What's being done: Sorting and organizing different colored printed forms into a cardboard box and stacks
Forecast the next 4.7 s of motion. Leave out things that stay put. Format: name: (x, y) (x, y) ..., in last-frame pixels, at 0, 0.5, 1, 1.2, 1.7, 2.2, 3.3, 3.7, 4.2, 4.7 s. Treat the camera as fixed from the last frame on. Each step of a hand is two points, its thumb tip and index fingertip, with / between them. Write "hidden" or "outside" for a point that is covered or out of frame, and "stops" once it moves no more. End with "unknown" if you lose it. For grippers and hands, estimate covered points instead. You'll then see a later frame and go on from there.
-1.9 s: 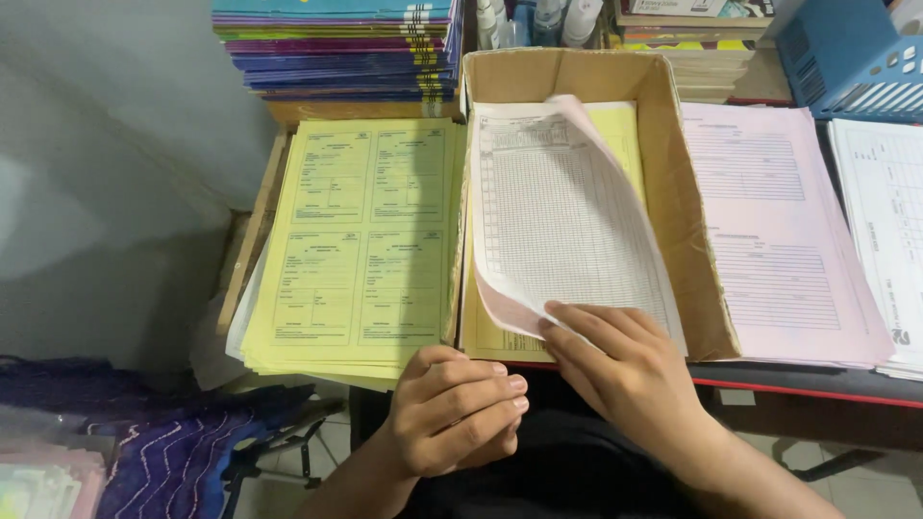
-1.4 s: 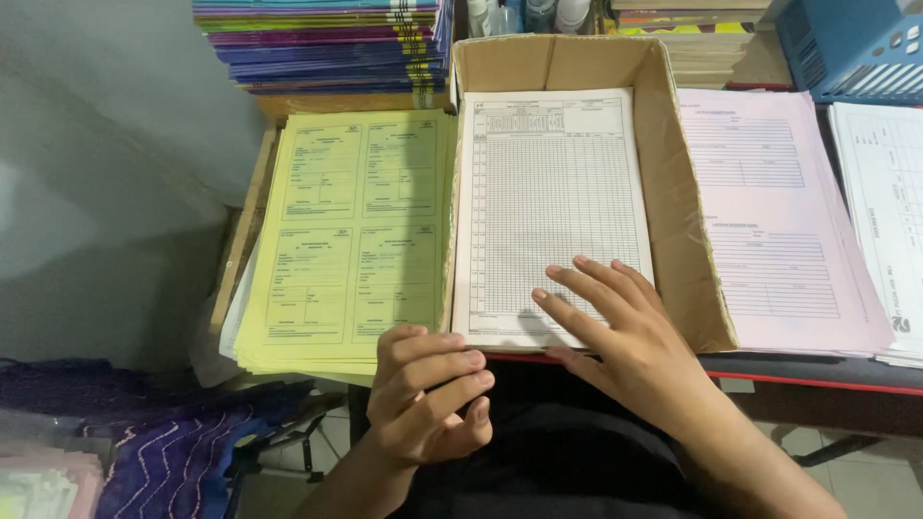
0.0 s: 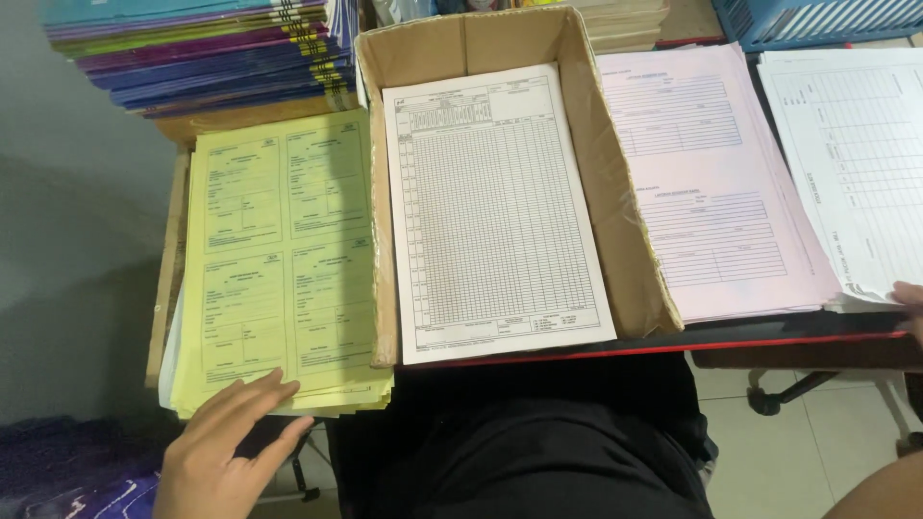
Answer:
white landscape table form: hidden hidden (866, 157) (762, 173) (705, 180) (712, 167) (716, 161) (706, 157) (692, 155) (697, 155)
pale pink two-section form: (711, 180) (711, 180) (711, 180) (711, 180) (711, 180) (708, 250) (700, 250) (688, 257) (674, 267) (675, 250)
yellow four-panel form: (283, 259) (283, 259) (283, 259) (283, 259) (288, 259) (290, 255) (288, 250) (241, 251) (410, 201) (489, 213)
left hand: (305, 427)/(296, 391) (302, 425)/(298, 384) (278, 411)/(287, 383) (289, 406)/(286, 389) (291, 401)/(280, 398) (300, 401)/(288, 393) (286, 392)/(267, 374) (200, 363)/(215, 371) (504, 333)/(514, 326) (537, 323)/(550, 317)

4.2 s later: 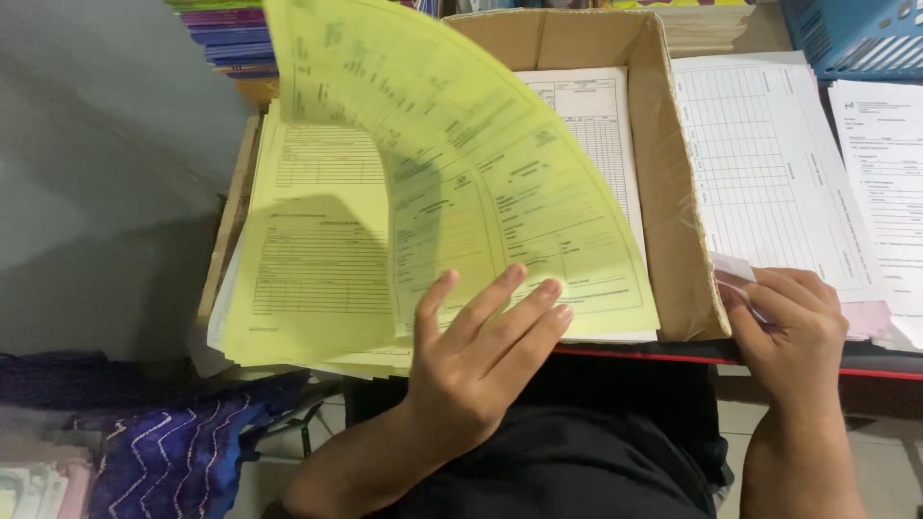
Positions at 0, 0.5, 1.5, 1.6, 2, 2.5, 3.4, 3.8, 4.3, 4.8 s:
white landscape table form: (767, 173) (773, 174) (634, 183) (635, 182) (581, 169) (579, 198) (538, 224) (544, 222) (544, 222) (545, 201)
pale pink two-section form: (733, 285) (737, 268) (537, 277) (513, 279) (485, 298) (510, 264) (435, 301) hidden hidden hidden
yellow four-panel form: (483, 180) (552, 205) (531, 78) (531, 78) (531, 78) (531, 78) (531, 78) (531, 78) (531, 78) hidden
left hand: (557, 322)/(567, 317) (585, 320)/(599, 316) (575, 468)/(586, 454) (557, 477)/(572, 463) (540, 490)/(556, 480) (539, 463)/(556, 450) (526, 468)/(542, 460) (412, 354)/(364, 290) (502, 383)/(421, 264) (486, 339)/(402, 259)
right hand: (736, 284)/(739, 310) (746, 279)/(760, 320) (598, 319)/(607, 342) (568, 324)/(585, 337) (541, 336)/(557, 349) (578, 322)/(576, 307) (517, 397)/(481, 360) (782, 346)/(785, 359) (612, 385)/(732, 282) (635, 343)/(777, 267)

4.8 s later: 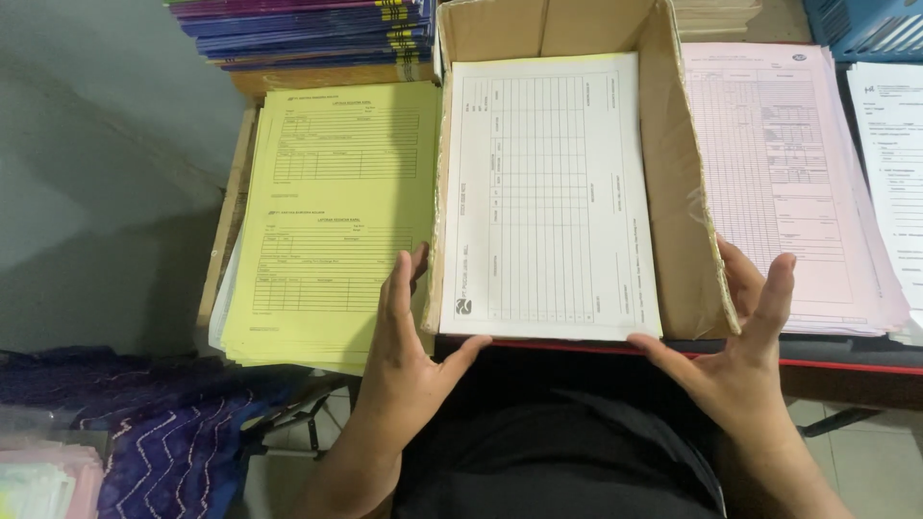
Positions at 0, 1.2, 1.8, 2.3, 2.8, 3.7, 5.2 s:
white form with black title bar: (894, 173) (894, 173) (861, 171) (845, 170) (819, 181) (835, 155) (797, 172)
pink grid form: (779, 185) (779, 185) (779, 185) (779, 185) (779, 185) (807, 227) (750, 254)
left hand: (488, 338)/(401, 259) (434, 360)/(414, 291) (366, 345)/(352, 305) (374, 345)/(356, 297) (374, 342)/(359, 297) (370, 374)/(360, 327) (356, 364)/(357, 350)

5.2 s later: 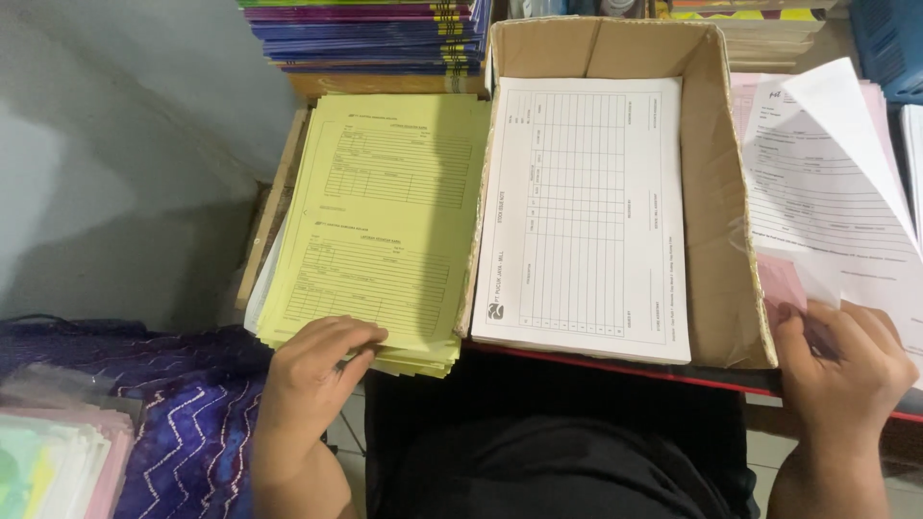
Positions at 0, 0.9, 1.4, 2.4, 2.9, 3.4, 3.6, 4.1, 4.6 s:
white form with black title bar: (834, 202) (852, 204) (851, 214) (884, 207) (903, 123) (724, 188) (633, 181) (610, 219) (613, 226)
pink grid form: (779, 281) (789, 281) (784, 276) (796, 280) (885, 225) (578, 240) (520, 265) (521, 313) (522, 307)
yellow two-table form: (382, 219) (379, 202) (543, 193) (598, 221) (606, 80) stops
left hand: (378, 350)/(381, 336) (305, 294)/(299, 305) (614, 390)/(614, 388) (608, 398)/(624, 372) (557, 425)/(554, 412) (512, 359)/(486, 270) (513, 372)/(489, 271) (515, 373)/(498, 272) (534, 373)/(492, 271)
right hand: (800, 307)/(801, 311) (800, 299)/(806, 312) (797, 300)/(798, 314) (818, 308)/(820, 314) outside (671, 340)/(659, 331) (595, 333)/(592, 322) (579, 351)/(570, 343) (589, 360)/(576, 344)

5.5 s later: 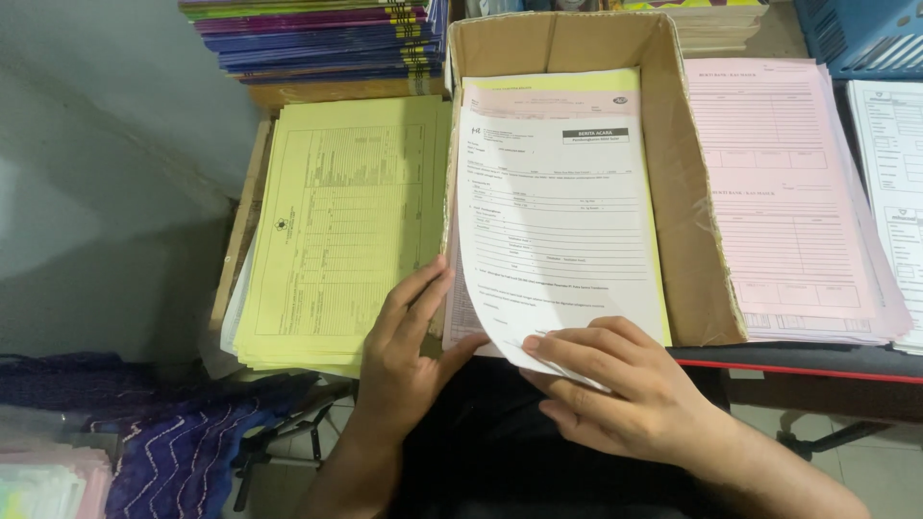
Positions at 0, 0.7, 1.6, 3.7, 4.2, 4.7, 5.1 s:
white form with black title bar: (558, 238) (559, 216) (555, 207) stops
pink grid form: (541, 105) (458, 319) hidden hidden hidden hidden hidden
white form with small boxes: (893, 202) (893, 202) (893, 202) hidden hidden outside (830, 177)
left hand: (488, 336)/(448, 275) (463, 370)/(461, 276) (465, 347)/(414, 258) (503, 349)/(474, 285) (505, 351)/(475, 285) (506, 353)/(478, 285) (483, 372)/(429, 278)
right hand: (543, 403)/(556, 388) (539, 378)/(525, 303) (728, 362)/(769, 266) unknown

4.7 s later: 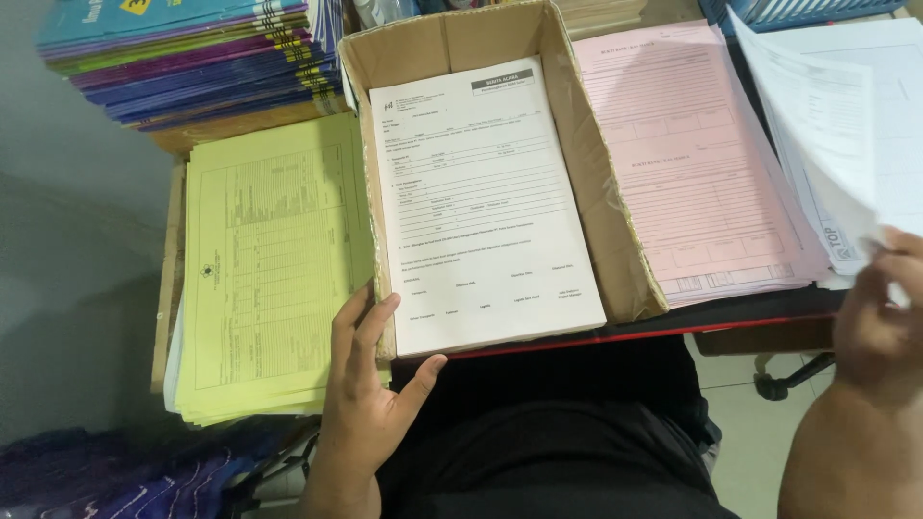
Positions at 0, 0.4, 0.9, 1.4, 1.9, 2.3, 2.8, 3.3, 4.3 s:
white form with small boxes: (822, 130) (710, 139) (702, 154) (699, 160) (697, 161) (694, 157) (679, 141) (684, 140) (694, 147)
pink two-section lined form: (681, 151) (681, 151) (680, 275) (683, 285) (668, 244) (678, 226) (676, 216) (677, 214) (669, 232)
yellow form with round emblem: (277, 259) (277, 259) (277, 259) (277, 259) (277, 259) (277, 259) (277, 259) (270, 262) (277, 238)
left hand: (439, 362)/(396, 301) (416, 386)/(343, 303) (316, 381)/(282, 330) (303, 378)/(276, 334) (290, 380)/(270, 342) (311, 417)/(297, 379) (286, 407)/(281, 368) (273, 392)/(254, 384) (259, 373)/(256, 364)
right hand: (856, 246)/(850, 261) (698, 288)/(691, 272) (702, 299)/(712, 291) (684, 301)/(704, 298) (690, 268)/(707, 276) (707, 247)/(722, 259) (691, 242)/(703, 251) (688, 239)/(699, 256) (704, 259)/(692, 259)

